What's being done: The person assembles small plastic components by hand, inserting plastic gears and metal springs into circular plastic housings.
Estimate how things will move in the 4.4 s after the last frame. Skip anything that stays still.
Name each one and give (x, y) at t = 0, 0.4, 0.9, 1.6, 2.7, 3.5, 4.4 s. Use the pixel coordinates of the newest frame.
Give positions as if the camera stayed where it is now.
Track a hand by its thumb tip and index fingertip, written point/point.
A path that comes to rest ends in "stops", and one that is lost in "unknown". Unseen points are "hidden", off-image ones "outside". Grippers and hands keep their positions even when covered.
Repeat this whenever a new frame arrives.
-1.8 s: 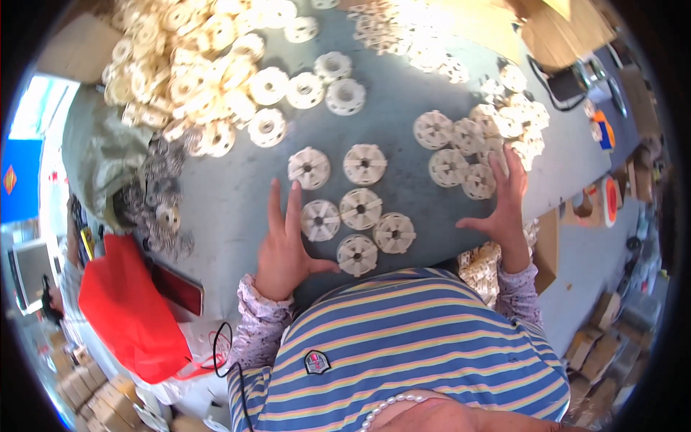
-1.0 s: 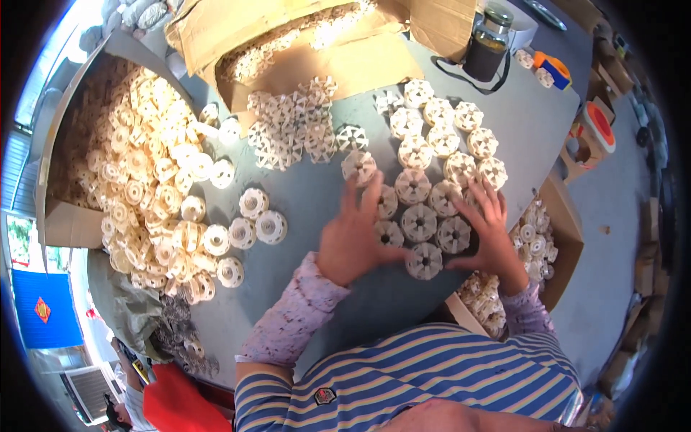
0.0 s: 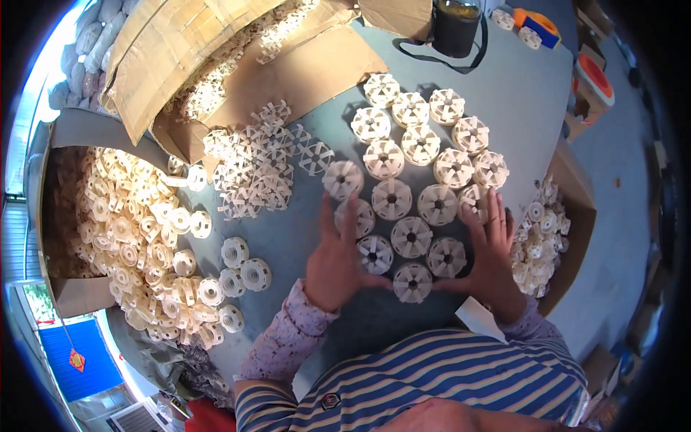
assembled white plastic wheel: (342, 179) (375, 116) hidden hidden hidden hidden hidden
assembled white plastic wheel: (356, 218) (387, 149) hidden hidden hidden hidden hidden
assembled white plastic wheel: (374, 255) (406, 185) hidden hidden hidden hidden hidden
assembled white plastic wheel: (411, 237) (436, 169) (431, 170) hidden hidden hidden hidden
assembled white plastic wheel: (446, 257) (474, 171) (465, 173) hidden hidden hidden hidden
assembled white plastic wheel: (412, 283) (444, 210) stops
assembled white plastic wheel: (391, 199) (417, 135) hidden hidden hidden hidden hidden
assembled white plastic wheel: (437, 204) (464, 134) hidden hidden hidden hidden hidden
round white plastic housing: hidden hidden hidden hidden (315, 293) (315, 293) (342, 317)
white spoked plastic gear: hidden hidden hidden hidden hidden (332, 225) (381, 280)
left hand: (387, 288)/(347, 194) (416, 221)/(381, 125) (280, 182)/(262, 141) (173, 277)/(161, 276) (329, 365)/(308, 350) (277, 311)/(246, 296) (364, 326)/(332, 299)
right hand: (435, 285)/(466, 204) (466, 195)/(490, 130) (389, 276)/(367, 247) (209, 250)/(192, 223) (322, 219)/(307, 204) (340, 208)/(332, 203) (396, 291)/(376, 261)

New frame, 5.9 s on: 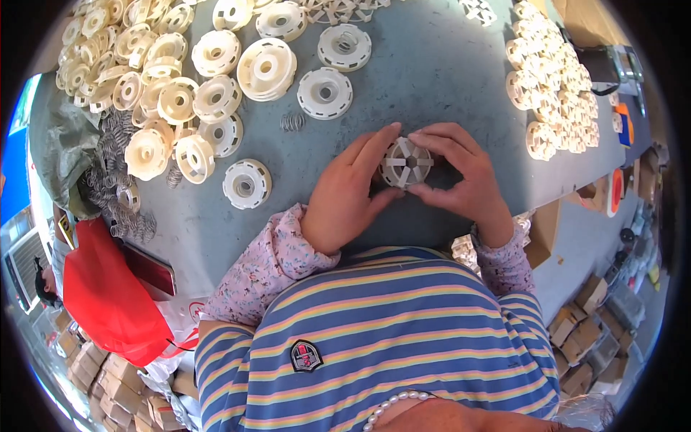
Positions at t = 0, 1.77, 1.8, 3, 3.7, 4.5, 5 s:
round white plastic housing: (406, 164) (498, 101) stops
round white plastic housing: (325, 93) (325, 93) (325, 93) (363, 128) (397, 127) (376, 145) (384, 153)
white spoked plastic gear: (407, 162) (499, 100) stops
white spoked plastic gear: hidden (360, 87) (357, 85) (369, 128) (402, 127) (381, 145) (389, 151)
left hand: (393, 194)/(398, 126) (329, 143)/(298, 95) (333, 140)/(304, 90) (357, 150)/(352, 103) (398, 147)/(379, 98) (373, 163)/(369, 101) (379, 165)/(380, 105)
right hand: (415, 184)/(413, 140) (375, 107)/(359, 54) (374, 104)/(358, 50) (388, 155)/(362, 107) (422, 156)/(409, 98) (396, 163)/(362, 119) (402, 158)/(373, 131)

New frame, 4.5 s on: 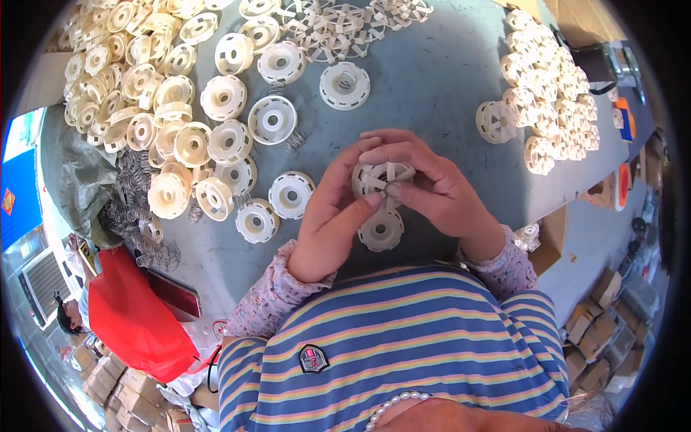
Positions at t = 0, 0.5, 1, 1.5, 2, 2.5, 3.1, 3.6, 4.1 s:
round white plastic housing: (380, 181) (387, 190) (378, 195) (389, 199) (435, 127) hidden hidden hidden hidden
round white plastic housing: (344, 85) (344, 85) (344, 85) (344, 85) (344, 85) (376, 127) (379, 174) stops
white spoked plastic gear: (384, 180) (392, 187) (381, 193) (390, 198) (436, 126) hidden hidden hidden hidden
white spoked plastic gear: hidden hidden hidden hidden hidden (389, 16) (458, 144) (474, 129) (484, 112)
white spoked plastic gear: hidden hidden hidden hidden hidden hidden (444, 149) (455, 126) (456, 112)
white spoked plastic gear: hidden hidden hidden hidden hidden hidden (442, 181) (445, 156) (433, 118)
left hand: (377, 198)/(371, 137) (383, 201)/(382, 144) (381, 196)/(374, 153) (381, 205)/(377, 146) (391, 184)/(376, 120) (378, 152)/(368, 100) (377, 191)/(375, 161) (379, 190)/(378, 158) (386, 195)/(383, 161)
right hand: (399, 195)/(366, 159) (404, 192)/(376, 171) (403, 202)/(364, 158) (402, 217)/(376, 150) (436, 157)/(431, 98) (400, 35)/outside (469, 121)/(467, 114) (478, 155)/(485, 114) (486, 137)/(504, 96)

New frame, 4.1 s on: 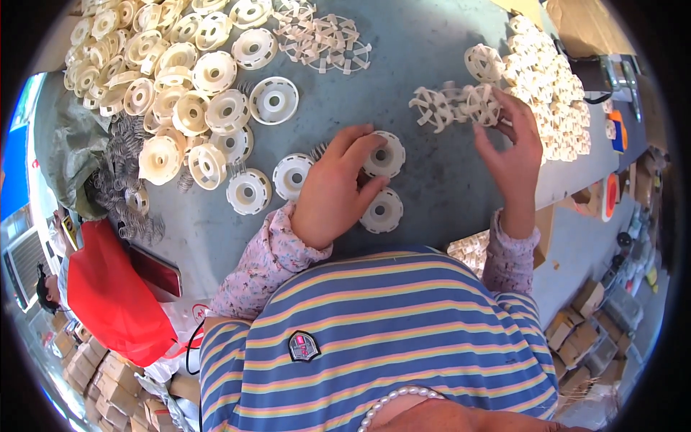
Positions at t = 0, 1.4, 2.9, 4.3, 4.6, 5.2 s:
round white plastic housing: (381, 154) (386, 156) (501, 146) stops
white spoked plastic gear: (480, 105) (387, 154) (502, 145) stops
white spoked plastic gear: (453, 104) (416, 145) stops
white spoked plastic gear: (431, 108) (385, 84) stops
metal coil spring: hidden hidden (375, 198) (383, 230) (407, 218) (387, 221)
metal coil spring: hidden hidden (367, 199) (370, 227) (366, 218) (301, 195)
left hand: (381, 176)/(381, 142) (380, 178)/(378, 130) (368, 214)/(363, 177) (374, 240)/(379, 209) (355, 222)/(364, 208) (310, 210)/(304, 181)
right hand: (482, 128)/(501, 90) (392, 177)/(394, 134) (380, 208)/(374, 183) (388, 242)/(392, 231) (405, 231)/(416, 220) (403, 218)/(404, 191)

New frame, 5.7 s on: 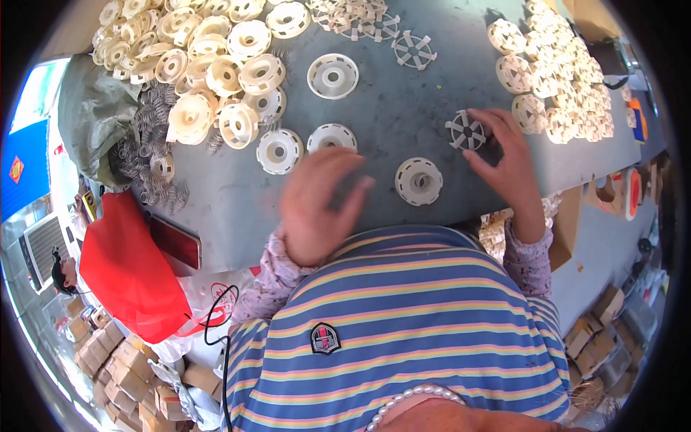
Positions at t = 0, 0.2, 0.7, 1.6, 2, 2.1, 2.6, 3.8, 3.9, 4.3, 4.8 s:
round white plastic housing: (418, 181) (419, 180) (419, 176) (493, 99) (497, 95) (497, 95) (497, 95) (497, 95) (497, 95) (497, 95) hidden
round white plastic housing: (331, 145) (331, 145) (331, 145) (331, 145) (331, 145) (331, 145) (351, 175) (353, 180) (354, 178) (354, 186) (425, 97)
round white plastic housing: (333, 76) (333, 76) (333, 76) (331, 77) (391, 108) (387, 89) stops
white spoked plastic gear: (466, 132) (470, 141) (458, 167) (493, 98) (497, 94) (497, 94) (497, 94) (497, 94) (497, 94) (497, 94) hidden
white spoked plastic gear: (413, 51) (413, 51) (413, 51) (413, 51) (431, 91) (442, 100) (445, 123) (359, 182) (360, 179) (356, 187) (423, 96)
metal coil spring: (329, 150) (328, 148) (328, 148) hidden hidden hidden (360, 175) hidden hidden hidden hidden
left hand: (358, 181)/(350, 146) (418, 206)/(420, 145) (417, 199)/(421, 164) (349, 113)/(339, 86) (367, 89)/(366, 95) (343, 92)/(331, 85) (365, 200)/(350, 154) (330, 181)/(331, 142) (331, 180)/(332, 142) (343, 191)/(336, 149) (310, 156)/(261, 126)
right hand: (466, 152)/(470, 112) (472, 164)/(479, 125) (463, 191)/(472, 149) (465, 106)/(472, 78) (439, 83)/(439, 77) (452, 90)/(455, 82) (453, 150)/(452, 101) (352, 199)/(343, 163) (352, 197)/(343, 162) (355, 207)/(345, 165) (398, 102)/(391, 57)

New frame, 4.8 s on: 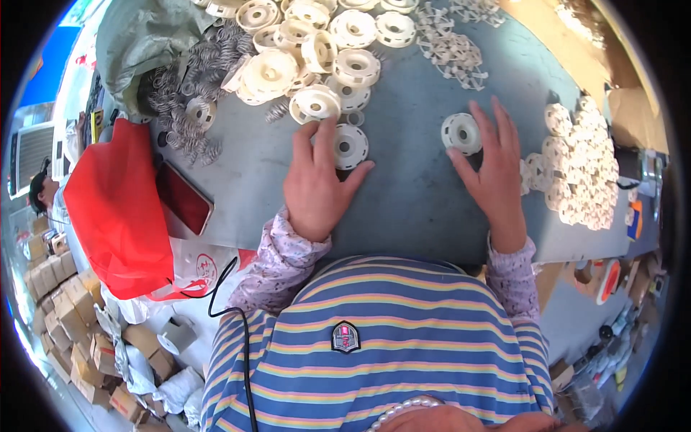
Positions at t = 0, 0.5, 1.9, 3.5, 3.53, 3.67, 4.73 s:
round white plastic housing: (347, 146) (340, 157) (326, 155) stops
round white plastic housing: (315, 105) (391, 193) (403, 199) (402, 210) (403, 209) (400, 212) (507, 173)
white spoked plastic gear: hidden hidden (457, 193) (451, 207) (445, 210) (414, 216) (507, 172)
metal coil spring: (355, 118) (355, 118) (402, 200) (403, 212) (404, 212) hidden hidden
left hand: (366, 164)/(335, 118) (345, 173)/(317, 135) (400, 227)/(407, 181) (399, 228)/(405, 197) (399, 230)/(402, 196) (395, 235)/(393, 193) (473, 159)/(466, 113)
right hand: (458, 147)/(471, 108) (386, 152)/(379, 126) (467, 161)/(457, 181) (455, 227)/(459, 185) (450, 229)/(452, 187) (427, 233)/(421, 193) (490, 106)/(497, 83)

